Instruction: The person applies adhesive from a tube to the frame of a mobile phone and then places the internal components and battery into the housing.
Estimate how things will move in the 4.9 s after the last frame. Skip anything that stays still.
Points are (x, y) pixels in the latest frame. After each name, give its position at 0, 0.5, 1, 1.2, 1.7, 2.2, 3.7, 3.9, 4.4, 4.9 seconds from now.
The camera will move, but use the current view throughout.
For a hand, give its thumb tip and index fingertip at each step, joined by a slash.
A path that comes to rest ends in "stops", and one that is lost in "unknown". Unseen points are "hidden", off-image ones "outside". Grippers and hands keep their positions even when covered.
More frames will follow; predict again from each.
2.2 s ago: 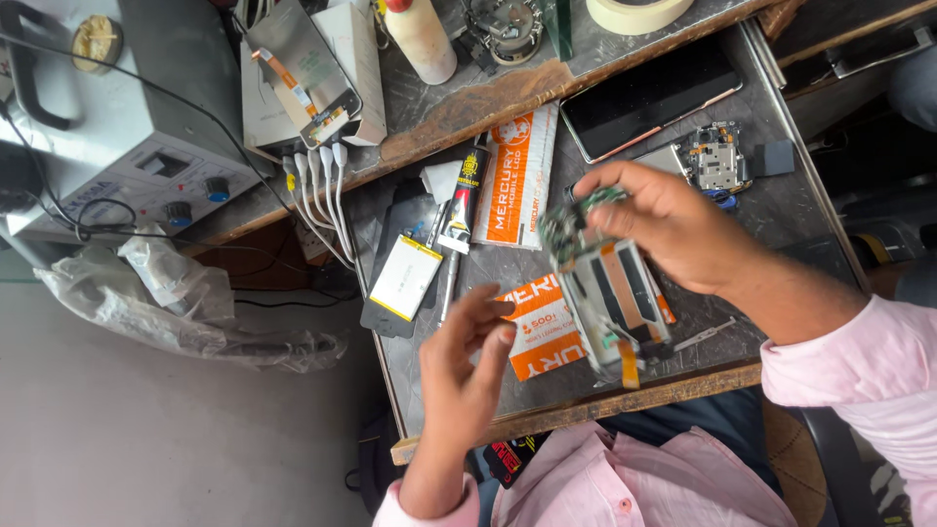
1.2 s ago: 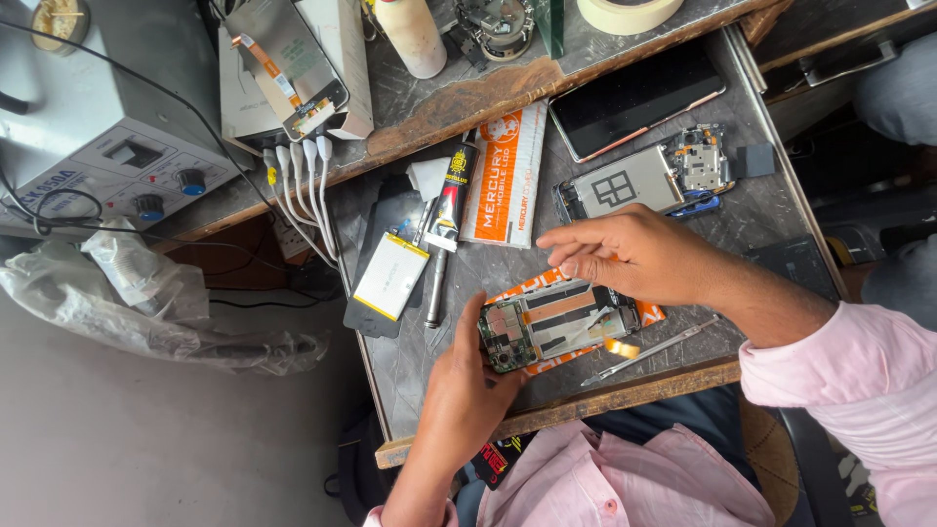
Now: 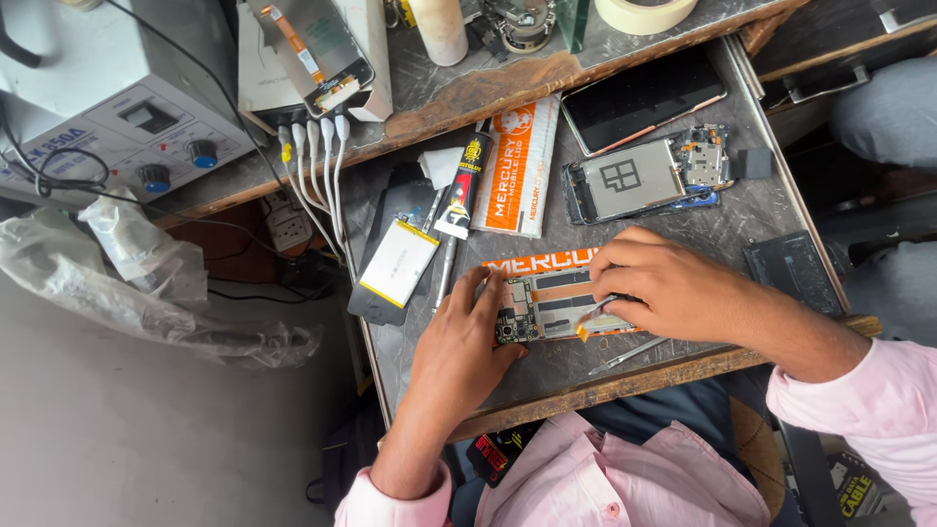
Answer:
left hand: (518, 353)/(494, 270) (510, 346)/(498, 264) (511, 345)/(497, 265) (513, 348)/(496, 267) (512, 349)/(495, 268) (511, 347)/(497, 267) (516, 354)/(530, 312) (517, 354)/(523, 311) (517, 357)/(526, 312) (521, 353)/(531, 311)
right hand: (608, 311)/(603, 295) (597, 293)/(604, 288) (581, 328)/(573, 309) (582, 321)/(578, 312) (576, 318)/(578, 308) (586, 292)/(573, 276) (597, 313)/(563, 316) stops

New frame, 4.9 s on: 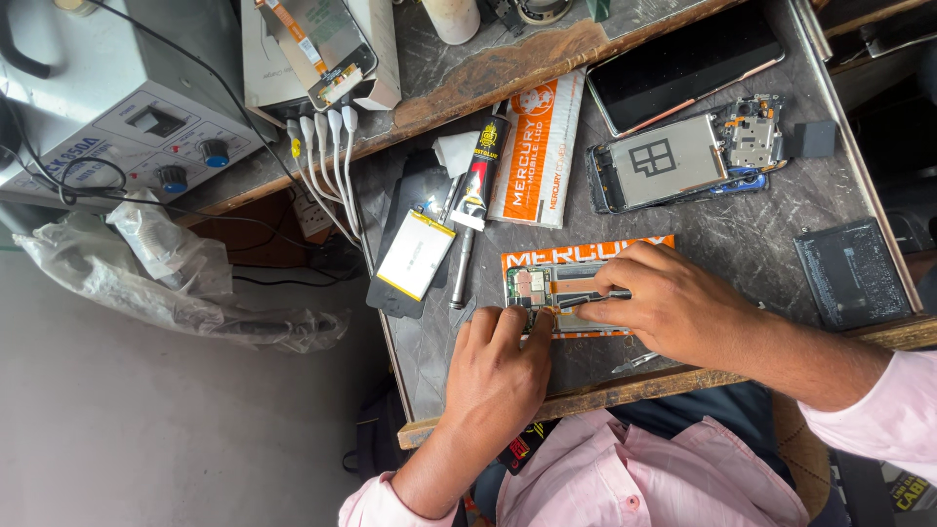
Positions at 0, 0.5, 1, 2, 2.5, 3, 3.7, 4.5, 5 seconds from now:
left hand: (537, 354)/(547, 311) (540, 358)/(546, 314) (546, 351)/(539, 305) (549, 353)/(536, 311) (556, 364)/(544, 307) (554, 358)/(547, 305) (547, 355)/(545, 312) (544, 363)/(533, 319) (537, 351)/(538, 309)
right hand: (620, 317)/(586, 315) (616, 320)/(584, 313) (617, 320)/(583, 314) (607, 322)/(557, 317) (607, 321)/(569, 316) (607, 326)/(575, 322) stops

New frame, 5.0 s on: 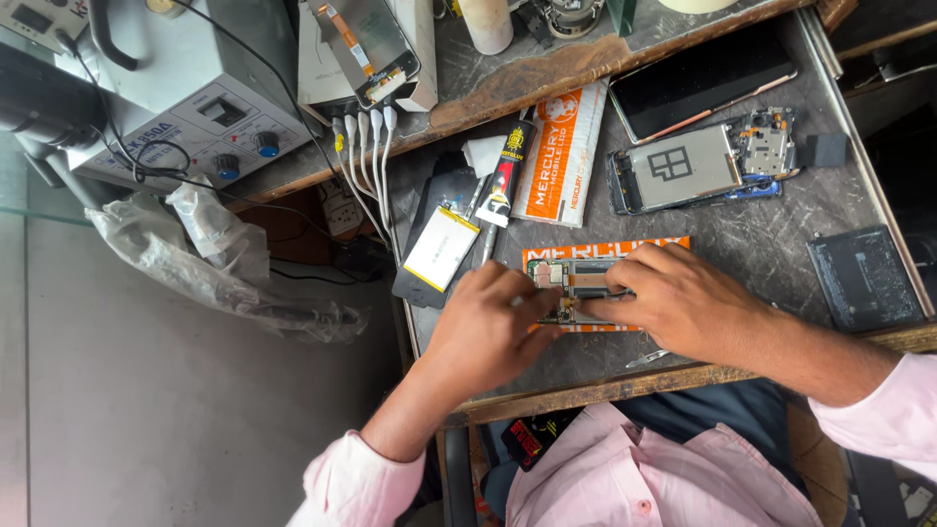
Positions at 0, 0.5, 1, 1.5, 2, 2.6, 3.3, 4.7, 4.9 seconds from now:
left hand: (552, 337)/(555, 297) (533, 305)/(532, 276) (534, 309)/(525, 276) (535, 312)/(521, 275) (533, 312)/(521, 275) (536, 311)/(524, 275) (593, 339)/(587, 291) (651, 365)/(639, 303) (651, 368)/(641, 309)
right hand: (622, 316)/(590, 312) (621, 309)/(564, 297) (618, 309)/(565, 300) (618, 314)/(562, 298) (615, 318)/(565, 296) (626, 317)/(576, 301) (686, 293)/(655, 272) (668, 321)/(661, 281) (658, 326)/(657, 293)

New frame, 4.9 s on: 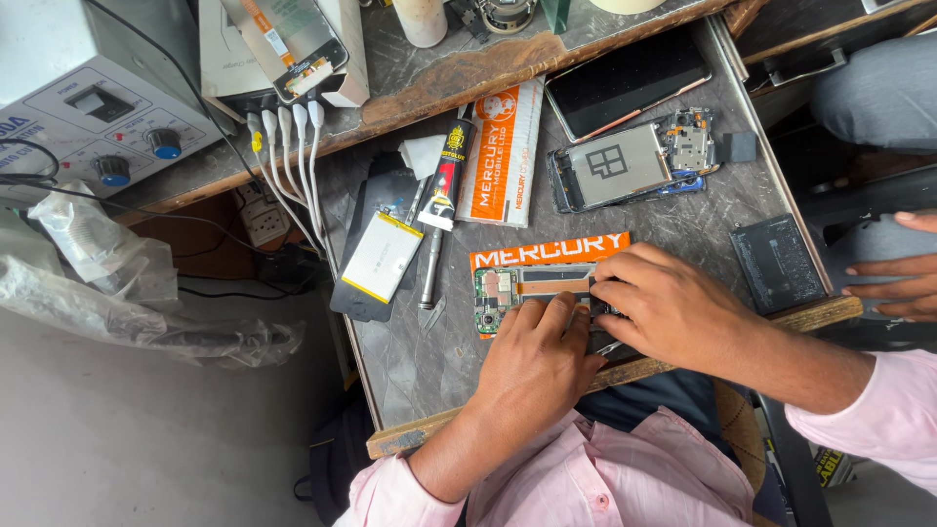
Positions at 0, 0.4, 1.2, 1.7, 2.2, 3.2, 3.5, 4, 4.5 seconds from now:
left hand: (599, 367)/(585, 310) (599, 372)/(585, 324) (601, 374)/(583, 327) (601, 375)/(581, 326) (605, 376)/(579, 327) (599, 374)/(580, 327) (601, 378)/(580, 325) (603, 377)/(579, 325) (568, 378)/(553, 326)
right hand: (602, 325)/(598, 293) (605, 325)/(610, 315) (609, 318)/(611, 307) (622, 322)/(617, 307) (611, 327)/(610, 310) (603, 328)/(590, 289) (621, 295)/(632, 291) (634, 302)/(613, 275) (599, 327)/(600, 290)

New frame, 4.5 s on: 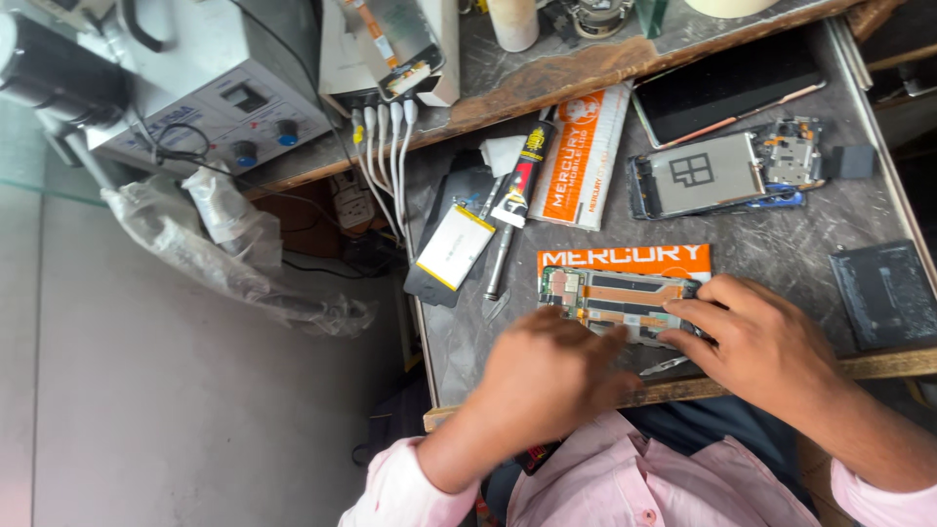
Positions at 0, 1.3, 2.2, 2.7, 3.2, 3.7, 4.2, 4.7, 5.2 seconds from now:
white phone battery with yellow edges: (455, 246) (600, 287) (632, 311) (634, 312) (636, 312) (633, 307) stops
left hand: (621, 384)/(612, 330) (597, 310)/(582, 237) (613, 344)/(601, 298) (585, 343)/(592, 307) (604, 383)/(606, 356) (615, 378)/(613, 332) (613, 371)/(605, 340) (603, 363)/(581, 310) (609, 371)/(602, 316)
right hand: (663, 340)/(669, 304) (662, 351)/(664, 306) (650, 370)/(676, 291) (661, 352)/(683, 287) (659, 351)/(684, 298) (659, 352)/(660, 305) (658, 350)/(667, 302) (664, 357)/(670, 305) (668, 342)/(668, 308)

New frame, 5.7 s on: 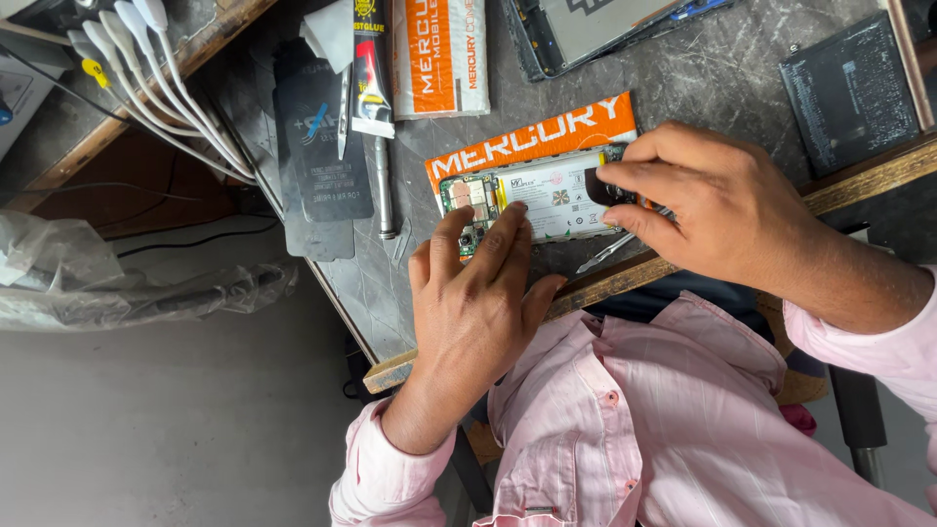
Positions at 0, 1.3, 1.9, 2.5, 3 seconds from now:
left hand: (555, 283)/(522, 225) (526, 268)/(485, 211) (551, 272)/(494, 196) (527, 248)/(492, 187) (531, 258)/(495, 179)
right hand: (612, 222)/(607, 175) (604, 245)/(589, 204) (603, 259)/(592, 203) stops

